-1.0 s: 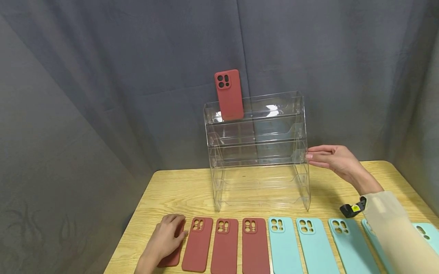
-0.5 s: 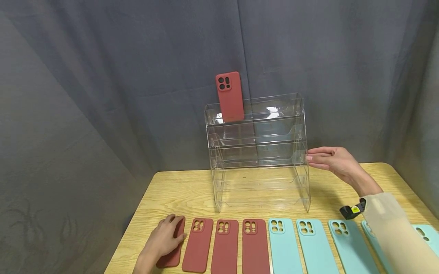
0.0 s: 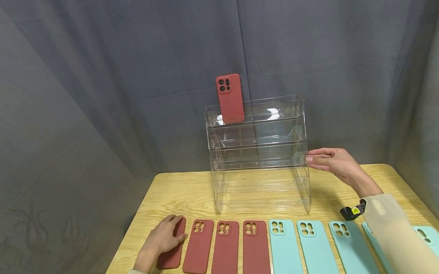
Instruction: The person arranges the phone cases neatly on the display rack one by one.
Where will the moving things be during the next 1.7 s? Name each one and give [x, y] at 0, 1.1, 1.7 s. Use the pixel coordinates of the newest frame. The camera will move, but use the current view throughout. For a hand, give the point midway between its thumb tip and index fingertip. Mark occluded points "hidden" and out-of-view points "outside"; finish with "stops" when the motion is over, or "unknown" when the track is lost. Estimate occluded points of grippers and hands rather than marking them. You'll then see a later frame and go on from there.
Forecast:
red phone case: [172, 244] [173, 243] [174, 234]
left hand: [188, 220] [189, 219] [189, 210]

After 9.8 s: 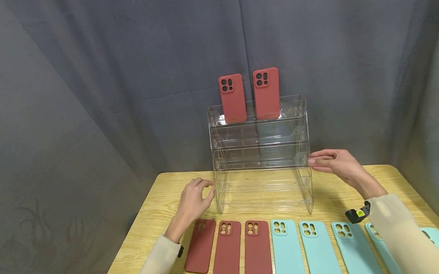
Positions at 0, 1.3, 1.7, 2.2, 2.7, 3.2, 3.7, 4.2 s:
red phone case: [200, 246] [200, 246] [201, 246] [201, 247] [201, 246] [201, 242] [202, 227] [206, 209]
left hand: [216, 184] [217, 220] [217, 223] [217, 222] [216, 223] [214, 216] [215, 203] [217, 184]

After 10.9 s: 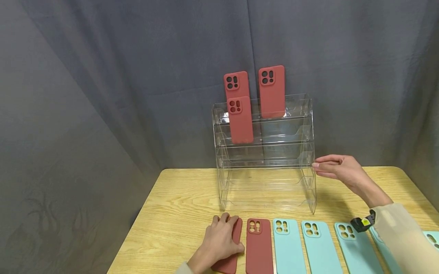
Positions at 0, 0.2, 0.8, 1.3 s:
red phone case: [228, 246] [228, 243] [231, 219] [244, 187]
left hand: [239, 224] [239, 221] [241, 198] [251, 170]

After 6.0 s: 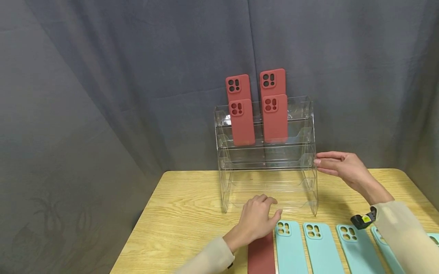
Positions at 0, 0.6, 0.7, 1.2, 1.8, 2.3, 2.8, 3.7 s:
red phone case: [261, 250] [261, 250] [261, 250] [261, 248] [259, 249] [258, 249] [257, 244] [247, 183]
left hand: [276, 203] [272, 222] [272, 223] [271, 227] [267, 233] [268, 233] [266, 224] [254, 165]

